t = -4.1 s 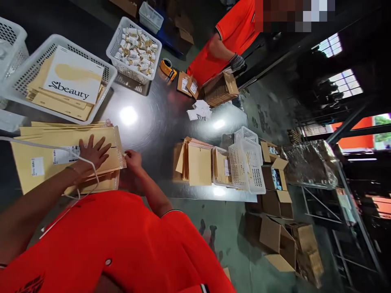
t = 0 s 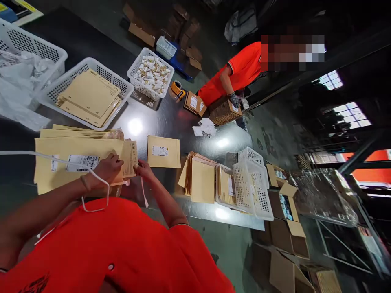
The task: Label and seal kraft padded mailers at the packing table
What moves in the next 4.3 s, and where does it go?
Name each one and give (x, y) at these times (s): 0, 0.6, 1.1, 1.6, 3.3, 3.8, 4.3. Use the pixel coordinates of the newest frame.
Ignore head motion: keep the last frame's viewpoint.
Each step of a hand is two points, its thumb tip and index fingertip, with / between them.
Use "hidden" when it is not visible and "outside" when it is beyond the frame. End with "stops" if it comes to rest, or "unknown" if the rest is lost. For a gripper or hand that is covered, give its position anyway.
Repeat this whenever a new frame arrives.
labeled kraft padded mailer: (82, 163) (83, 168) (85, 169) (87, 166) (123, 152) (174, 138) (174, 138)
labeled kraft padded mailer: hidden hidden hidden hidden (62, 156) (67, 156) (72, 156)
white adhesive liner strips: (144, 190) (133, 175) (126, 165) (154, 171) (147, 184) (146, 160) (118, 107)
right hand: (131, 164)/(131, 162) (123, 152)/(120, 149) (116, 137)/(113, 137) (152, 153)/(152, 153) (149, 155)/(151, 161) (153, 167)/(154, 167) (118, 112)/(120, 112)

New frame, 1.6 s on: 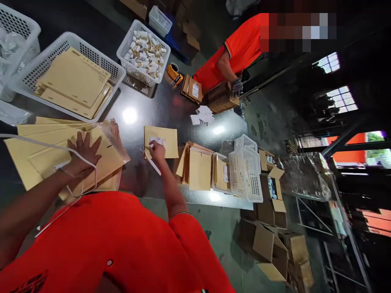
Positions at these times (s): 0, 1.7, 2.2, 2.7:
labeled kraft padded mailer: (82, 161) (119, 145) (171, 129) (171, 129)
labeled kraft padded mailer: hidden (52, 153) (58, 153) (64, 153)
white adhesive liner strips: (152, 164) (146, 177) (144, 153) (109, 96)
left hand: (100, 152)/(98, 139) (103, 141)/(97, 125) unknown
right hand: (149, 146)/(150, 145) (147, 148)/(149, 154) (151, 159)/(152, 159) (110, 102)/(113, 102)

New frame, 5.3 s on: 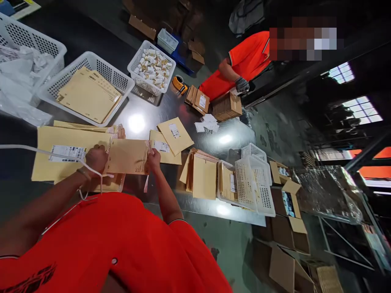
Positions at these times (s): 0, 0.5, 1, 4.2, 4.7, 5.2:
labeled kraft padded mailer: (70, 155) (79, 153) (79, 154) (91, 153) (133, 145) (163, 139)
flat kraft product packet: (128, 156) (123, 161) (113, 163) hidden hidden hidden
white adhesive liner strips: (147, 181) (135, 184) (132, 184) hidden hidden (119, 100)
left hand: (106, 153)/(104, 154) (114, 158)/(115, 161) (106, 154)/(110, 149) unknown
right hand: (148, 153)/(147, 152) (128, 154)/(130, 155) (120, 151)/(119, 152) (121, 161)/(126, 166) unknown

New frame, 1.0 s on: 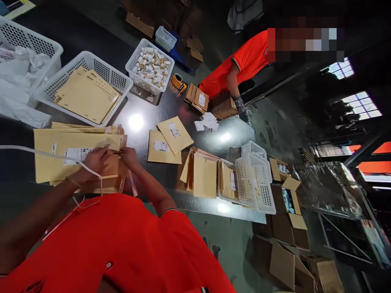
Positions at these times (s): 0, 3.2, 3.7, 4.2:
labeled kraft padded mailer: (78, 155) (90, 155) (132, 145) (163, 138)
white adhesive liner strips: (133, 184) hidden hidden (117, 100)
right hand: (119, 151)/(118, 152) (120, 162)/(126, 166) unknown

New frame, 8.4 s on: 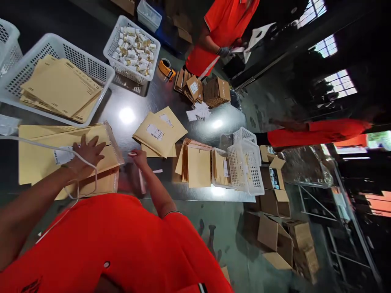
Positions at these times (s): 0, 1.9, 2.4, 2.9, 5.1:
labeled kraft padded mailer: (72, 153) (129, 137) (156, 134) stops
labeled kraft padded mailer: hidden (76, 163) (72, 159) (69, 156) (61, 155)
flat kraft product packet: (66, 87) (66, 87) (66, 87) (66, 87) (116, 153)
white adhesive liner strips: (140, 175) (145, 170) (172, 158) (155, 113) (135, 191)
right hand: (131, 152)/(131, 155) (154, 151)/(159, 154) (179, 139)/(181, 134) (155, 114)/(154, 112) (121, 162)/(125, 158)

